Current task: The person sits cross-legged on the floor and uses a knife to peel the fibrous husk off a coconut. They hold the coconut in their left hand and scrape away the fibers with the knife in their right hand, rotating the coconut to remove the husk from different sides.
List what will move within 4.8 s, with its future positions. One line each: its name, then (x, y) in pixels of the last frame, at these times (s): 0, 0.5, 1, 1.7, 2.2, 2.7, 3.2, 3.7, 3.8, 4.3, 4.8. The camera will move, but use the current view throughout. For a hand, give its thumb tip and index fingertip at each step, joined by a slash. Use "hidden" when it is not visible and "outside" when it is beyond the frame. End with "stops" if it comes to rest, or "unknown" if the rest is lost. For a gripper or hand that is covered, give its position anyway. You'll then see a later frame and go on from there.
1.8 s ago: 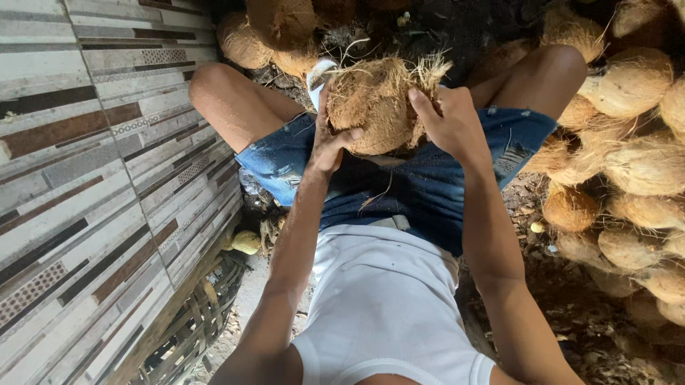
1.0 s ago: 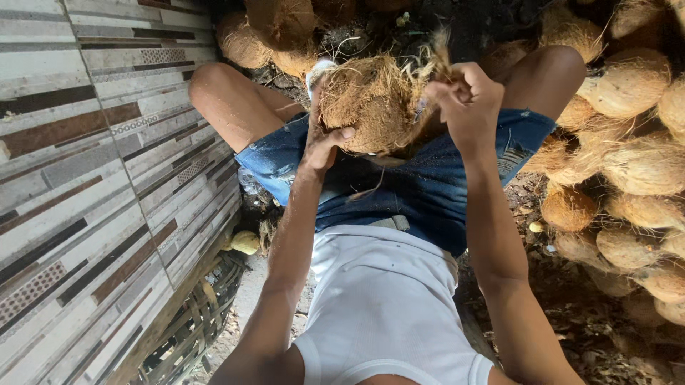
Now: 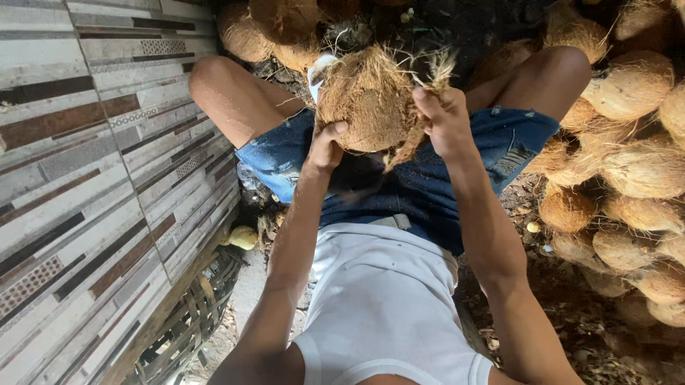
brown fibrous coconut: (365, 102) (362, 86) (360, 87) (356, 90) (355, 86) (354, 93) (357, 91) (356, 89) (358, 90) (357, 89) (358, 83)
bunch of husk fibers: (432, 86) (444, 60) (436, 82) (419, 71) (421, 70) (414, 98) (424, 103) (424, 108) (420, 113) (430, 127) (443, 116)
left hand: (344, 124)/(339, 91) (347, 117)/(323, 79) (336, 118)/(338, 85) (331, 121)/(336, 90) (333, 114)/(329, 84) (334, 117)/(324, 86) (325, 117)/(334, 91) (331, 115)/(330, 89) (333, 115)/(329, 89) (322, 110)/(339, 88) (322, 106)/(345, 88)
right hand: (415, 90)/(439, 120) (436, 80)/(445, 106) (412, 95)/(427, 103) (410, 76)/(424, 73) (411, 94)/(413, 115) (413, 103)/(413, 94) (416, 116)/(417, 92) (411, 127)/(415, 127) (407, 131)/(417, 120) (402, 134)/(396, 135) (416, 144)/(410, 132)

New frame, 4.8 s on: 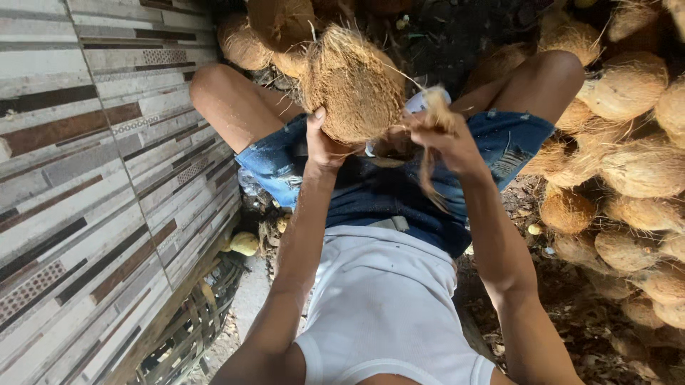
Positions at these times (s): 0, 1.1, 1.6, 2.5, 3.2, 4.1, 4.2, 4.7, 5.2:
brown fibrous coconut: (353, 88) (352, 83) (355, 84) (329, 68) (372, 100) (358, 106) (358, 108) (359, 120) (356, 120)
bunch of husk fibers: (436, 118) (405, 108) (403, 117) (439, 146) (420, 54) (435, 21) (429, 16) outside outside
left hand: (318, 111)/(341, 93) (323, 108)/(329, 86) (327, 111)/(329, 90) (295, 88)/(317, 68) (354, 128)/(324, 86) (340, 136)/(323, 94) (339, 136)/(327, 97) (341, 139)/(338, 116) (337, 140)/(332, 119)
right hand: (410, 146)/(404, 134) (408, 109)/(409, 93) (400, 108)/(396, 135) (425, 146)/(426, 158) (406, 73)/(422, 41) (436, 17)/(427, 27) (435, 7)/(426, 21) outside outside

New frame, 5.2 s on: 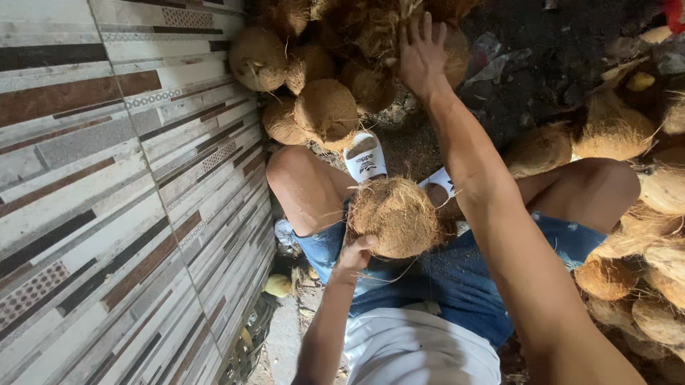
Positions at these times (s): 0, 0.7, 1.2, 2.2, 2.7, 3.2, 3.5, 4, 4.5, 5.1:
brown fibrous coconut: (394, 217) (407, 214) (423, 234) (430, 240) (425, 235) (420, 237) (421, 237) (413, 236) (410, 235) (410, 229)
left hand: (376, 239)/(370, 211) (396, 241)/(368, 191) (413, 257)/(380, 206) (413, 259)/(395, 211) (410, 255)/(385, 206) (405, 260)/(380, 205) (410, 259)/(379, 206) (396, 260)/(370, 203) (396, 256)/(370, 206) (394, 249)/(373, 204)
right hand: (378, 56)/(399, 16) (452, 193)/(451, 189) (474, 245)/(467, 248) (496, 248)/(489, 242) (462, 238)/(477, 260) (468, 231)/(473, 259) (467, 225)/(464, 249) (467, 232)/(464, 248) (439, 242)/(460, 271) (467, 227)/(476, 257)

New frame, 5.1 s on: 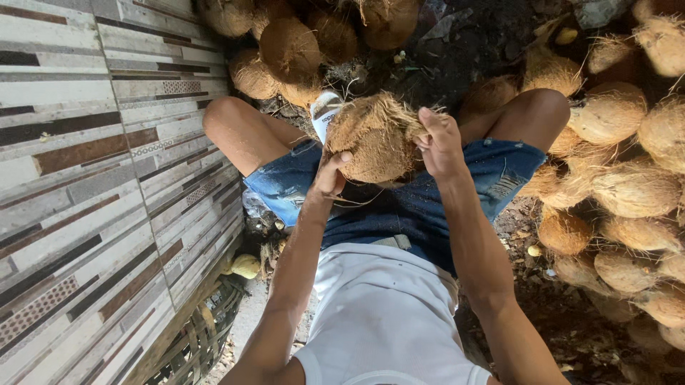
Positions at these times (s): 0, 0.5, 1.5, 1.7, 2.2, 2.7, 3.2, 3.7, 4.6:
brown fibrous coconut: (371, 139) (374, 142) (363, 134) (365, 135) (361, 131) (359, 129) (359, 127) (364, 128) (359, 121)
bunch of husk fibers: (418, 128) (427, 117) (431, 110) (428, 109) (445, 123) (449, 114) (452, 132) (457, 124) (462, 135)
left hand: (356, 154)/(335, 121) (360, 158)/(336, 122) (345, 148)/(334, 123) (344, 149)/(332, 122) (336, 145)/(332, 124) (340, 147)/(328, 120) (332, 145)/(337, 125) (343, 145)/(332, 117) (323, 141)/(336, 121)
right hand: (420, 113)/(431, 145) (404, 120)/(422, 149) (409, 132)/(423, 146) (399, 127)/(408, 142) (434, 141)/(432, 151) (405, 149)/(417, 169) (402, 144)/(423, 164) (406, 147)/(416, 170) (416, 155)/(418, 165)

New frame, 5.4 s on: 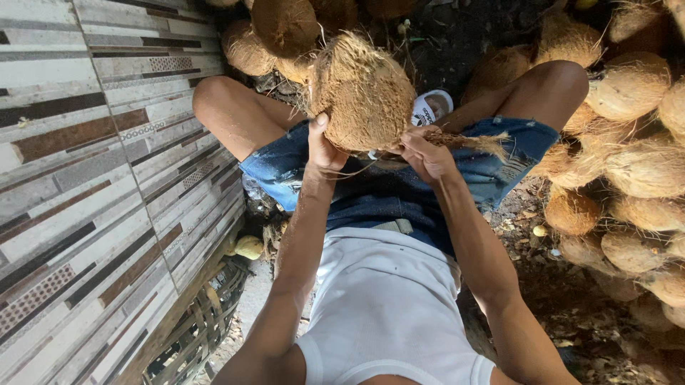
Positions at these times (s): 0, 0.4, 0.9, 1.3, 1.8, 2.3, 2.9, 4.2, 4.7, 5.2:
brown fibrous coconut: (361, 95) (327, 76) (366, 109) (369, 110) (376, 122) stops
bunch of husk fibers: (471, 142) (491, 142) (421, 86) (448, 71) (407, 78) (429, 58) (407, 64) (409, 73) (412, 76) (429, 56)
left hand: (324, 116)/(342, 97) (289, 94)/(313, 72) (341, 131)/(344, 94) (350, 135)/(327, 98) (362, 143)/(340, 101) stops
right hand: (405, 141)/(411, 158) (414, 158)/(418, 168) (410, 138)/(426, 74) (436, 92)/(426, 88) (397, 83)/(409, 95) (413, 75)/(419, 91) (412, 87)/(417, 99) (402, 93)/(412, 82) (420, 73)/(418, 84) (443, 58)/(439, 58)

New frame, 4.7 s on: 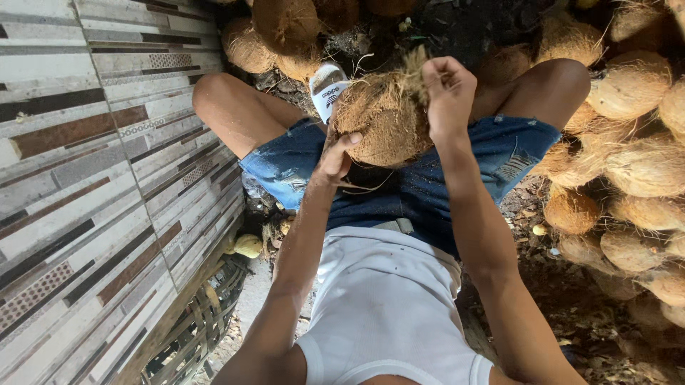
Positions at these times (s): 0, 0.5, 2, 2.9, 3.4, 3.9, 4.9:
brown fibrous coconut: (380, 120) (382, 120) (382, 119) (356, 120) (357, 128) (359, 118) (390, 130)
bunch of husk fibers: (416, 73) (435, 52) (417, 71) outside hidden hidden hidden
left hand: (361, 140)/(340, 101) (362, 143)/(342, 101) (359, 137)/(346, 99) (334, 138)/(328, 109) (337, 146)/(324, 117) (334, 138)/(338, 112) (370, 145)/(353, 104)
right hand: (425, 70)/(423, 81) (449, 54)/(444, 55) (416, 72)/(416, 70) outside outside outside (418, 85)/(414, 84)

